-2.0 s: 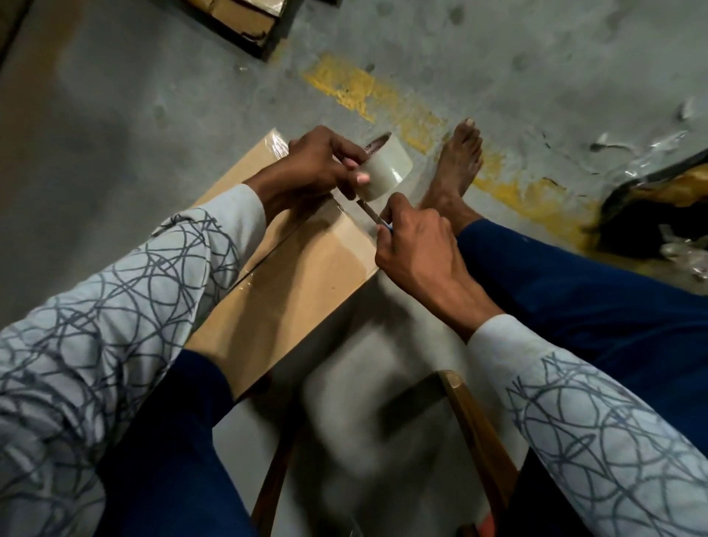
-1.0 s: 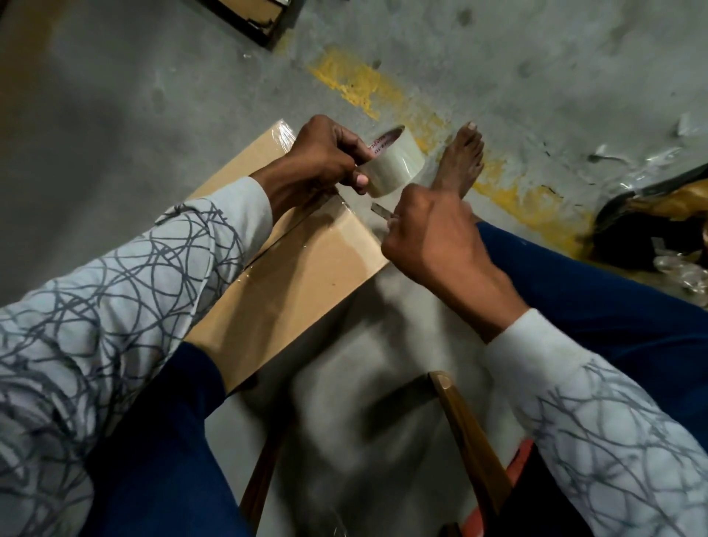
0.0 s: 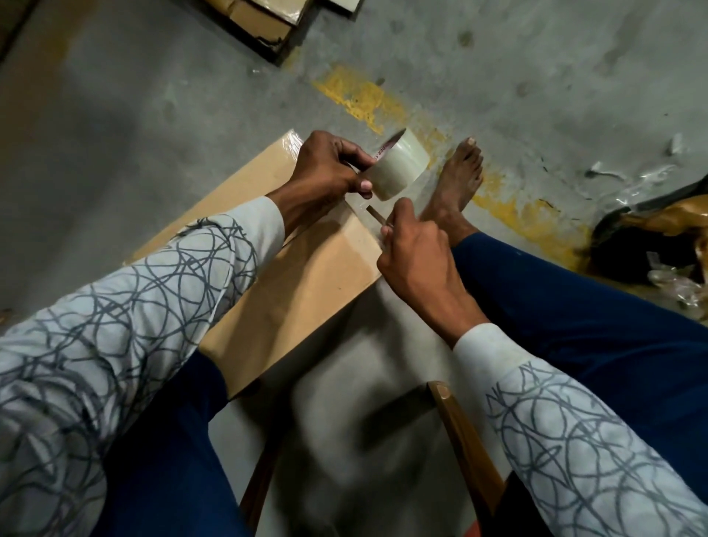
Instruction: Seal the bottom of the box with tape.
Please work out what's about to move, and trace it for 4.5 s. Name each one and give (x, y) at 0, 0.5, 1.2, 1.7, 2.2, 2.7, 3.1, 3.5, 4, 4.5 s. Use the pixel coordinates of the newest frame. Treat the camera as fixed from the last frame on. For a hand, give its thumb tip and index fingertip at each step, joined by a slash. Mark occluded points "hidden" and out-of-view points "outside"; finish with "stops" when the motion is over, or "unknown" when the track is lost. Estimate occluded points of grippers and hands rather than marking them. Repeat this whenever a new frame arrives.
roll of clear packing tape: (397, 164) (398, 166) (396, 142) (154, 268) (172, 451) (189, 394) (147, 419) (188, 534) (228, 513) outside
blue-handled utility knife: (381, 218) (376, 224) (377, 244) (363, 246) (314, 226) (320, 206) (286, 245) stops
taped brown cardboard box: (271, 257) (271, 257) (271, 257) (271, 257) (256, 266) stops
left hand: (370, 191)/(375, 167) (366, 194)/(371, 170) (368, 178)/(374, 151) (137, 288)/(116, 261) (145, 393)/(152, 393) (169, 323)/(178, 341) (132, 396)/(125, 380) (163, 517)/(130, 518) (221, 527)/(196, 497) (191, 536)/(199, 528)
right hand: (389, 231)/(394, 216) (382, 239)/(384, 220) (379, 261)/(386, 235) (367, 274)/(377, 259) (317, 255)/(325, 248) (311, 224)/(325, 211) (275, 272)/(298, 245) outside/(161, 483) outside/(195, 488) outside/(185, 523)

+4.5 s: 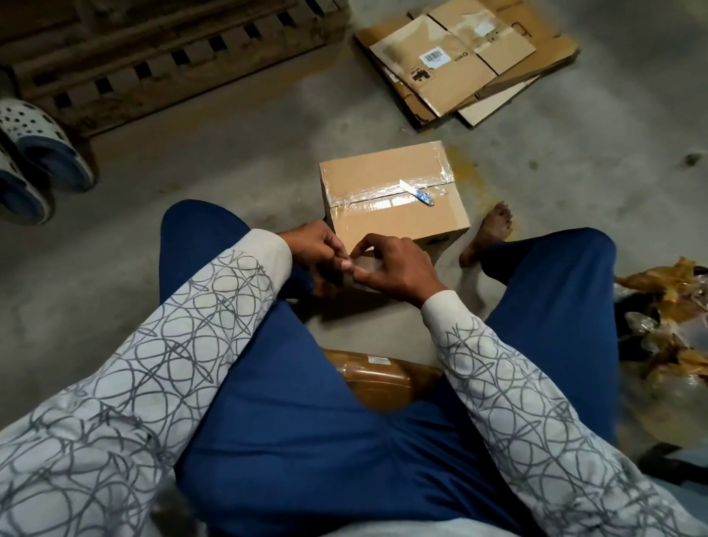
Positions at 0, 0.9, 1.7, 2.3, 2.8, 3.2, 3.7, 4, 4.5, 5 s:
roll of clear packing tape: (367, 275) (362, 290) (320, 225) (396, 261) (387, 271) (347, 247) (328, 205) (330, 208) (334, 219) (352, 274)
left hand: (348, 267)/(350, 270) (322, 206)/(318, 202) (341, 182)/(350, 192) (345, 226)/(353, 231) (333, 211)/(343, 214) (320, 174)/(328, 166) (319, 159)/(323, 155) (324, 162)/(328, 153) (334, 168)/(340, 177) (334, 170)/(342, 178)
right hand: (347, 265)/(356, 252) (344, 257)/(354, 267) (316, 197)/(319, 205) (379, 229)/(384, 237) (374, 233)/(377, 242) (342, 215)/(345, 225) (329, 173)/(331, 185) (333, 177)/(334, 188) (330, 188)/(339, 200) (350, 253)/(357, 274)

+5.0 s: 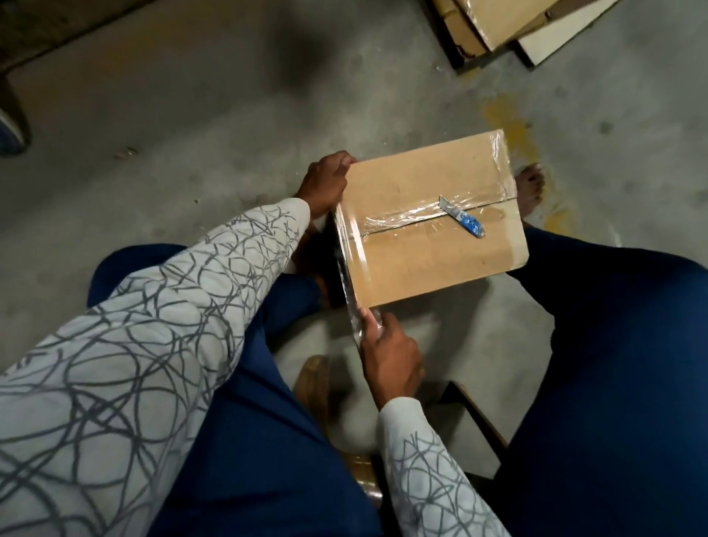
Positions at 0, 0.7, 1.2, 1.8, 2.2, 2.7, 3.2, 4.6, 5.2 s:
roll of clear packing tape: (368, 330) (380, 339) (387, 345) (391, 352) (359, 325) (367, 330) (374, 345) (372, 327) (372, 338)
blue-handled utility knife: (462, 217) (462, 217) (462, 217) (461, 218) (454, 206) (413, 228) (400, 283) hidden (423, 284)
taped brown cardboard box: (429, 220) (429, 220) (429, 220) (429, 220) (429, 203) (415, 200) stops
left hand: (345, 163)/(355, 170) (353, 260)/(332, 258) (380, 322)/(384, 322) (392, 327)/(387, 323) (362, 301)/(365, 310) (364, 305)/(363, 306) (366, 318)/(367, 320) (372, 302)/(364, 294) (376, 311)/(371, 309)
right hand: (367, 307)/(374, 322) (368, 319)/(378, 313) (373, 299)/(389, 305) (456, 241)/(468, 229) (457, 220)/(471, 214) (416, 251)/(430, 248) (384, 294)/(395, 294) (409, 299)/(399, 289) (436, 297)/(449, 287)

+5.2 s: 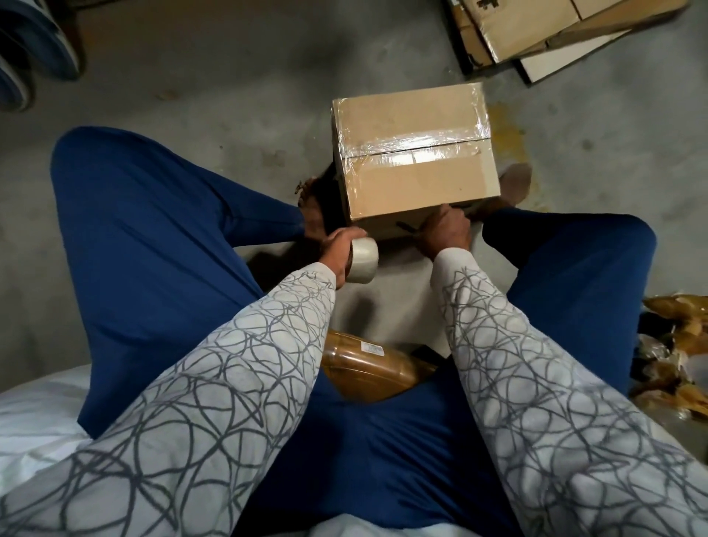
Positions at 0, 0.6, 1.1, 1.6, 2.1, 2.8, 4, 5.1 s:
roll of clear packing tape: (362, 260) (366, 270) (389, 255) (429, 218) (430, 263) (520, 170) hidden hidden
blue-handled utility knife: (412, 229) (391, 201) (406, 178) (412, 177) (419, 176) stops
left hand: (369, 235)/(364, 236) (373, 247)/(374, 246) (393, 227)/(400, 221) (423, 193)/(427, 140) (414, 139)/(412, 112) (493, 69)/(491, 55) (497, 76)/(485, 89) (496, 91)/(491, 104)
right hand: (421, 229)/(434, 225) (396, 209)/(396, 207) (424, 179)/(412, 200) (414, 212)/(446, 188) (421, 210)/(421, 219) (527, 124)/(521, 142) (522, 106)/(516, 113) (520, 177)/(515, 196)

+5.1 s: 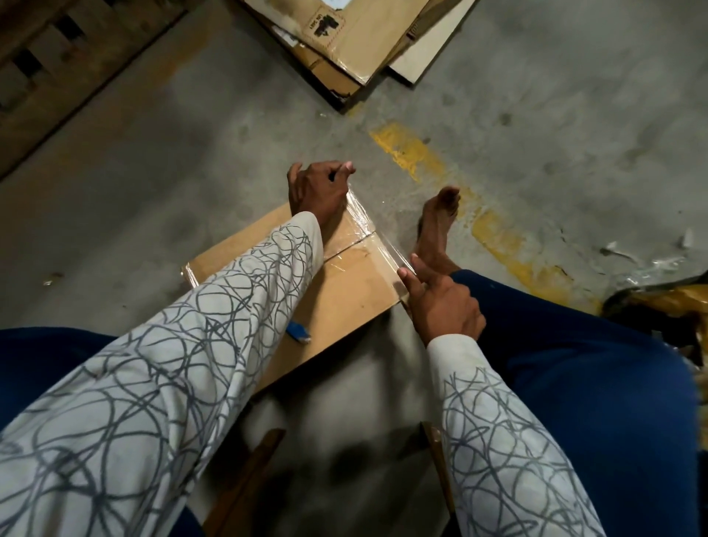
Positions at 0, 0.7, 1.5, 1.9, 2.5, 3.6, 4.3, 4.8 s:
roll of clear packing tape: hidden (412, 309) (415, 318) (408, 305) (385, 331) (417, 338) (413, 351) (410, 382)
blue-handled utility knife: (294, 329) (294, 329) (294, 329) (294, 329) (259, 313) (417, 288) (410, 290) (395, 302)
taped brown cardboard box: (299, 282) (299, 282) (299, 282) (299, 282) (299, 282) (299, 282) (299, 282) (301, 267)
left hand: (343, 159)/(349, 168) (345, 159)/(351, 169) (413, 277)/(404, 276) (397, 309)/(406, 318) (290, 397)/(301, 405) (402, 309)/(400, 308) (401, 323)/(398, 321) (438, 365)/(393, 323)
right hand: (405, 262)/(419, 268) (414, 282)/(424, 283) (417, 293)/(418, 291) (403, 293)/(417, 284) (264, 317)/(285, 298) (421, 290)/(417, 280) (409, 287)/(409, 286) (392, 297)/(396, 298)

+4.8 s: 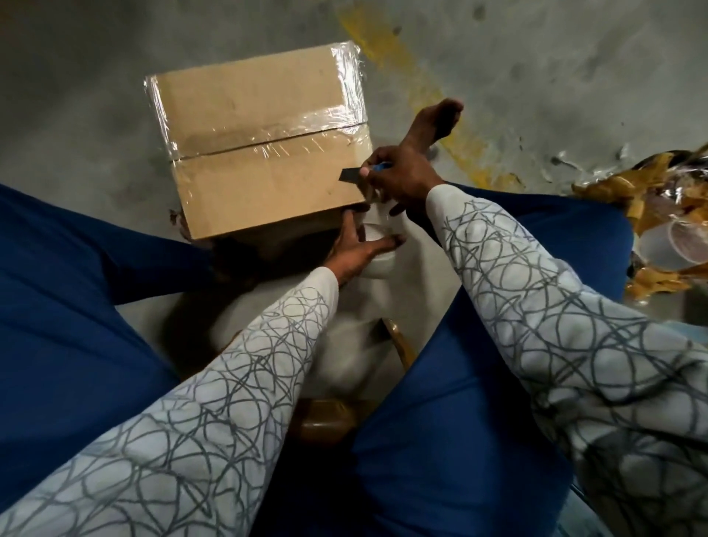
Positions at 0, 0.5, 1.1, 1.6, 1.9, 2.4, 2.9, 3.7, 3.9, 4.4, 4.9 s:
roll of clear packing tape: (377, 250) (364, 272) (356, 287) (338, 281) (343, 286) (309, 236) (282, 262) (245, 300) (223, 311) (190, 281) (192, 278)
blue-handled utility knife: (365, 172) (378, 207) (369, 245) (395, 211) (375, 234) (365, 190) (332, 217) (321, 214) (310, 205) (299, 183) (298, 184)
taped brown cardboard box: (265, 144) (272, 148) (281, 149) (289, 153) stops
left hand: (403, 239)/(361, 209) (368, 240)/(366, 233) (365, 253)/(362, 248) (341, 248)/(348, 255) (336, 253)/(339, 255) (291, 209)/(282, 190) (268, 244)/(273, 238) (232, 237)/(189, 198) (206, 231)/(176, 201) (204, 237)/(187, 200) (204, 243)/(194, 213)
right hand: (362, 170)/(365, 173) (386, 203)/(396, 189) (380, 240)/(380, 230) (399, 211)/(422, 199) (365, 237)/(370, 240) (357, 188)/(364, 190) (339, 208)/(342, 217) (305, 212)/(321, 224) (302, 212)/(312, 222) (308, 178)/(315, 175) (332, 194)/(342, 154)

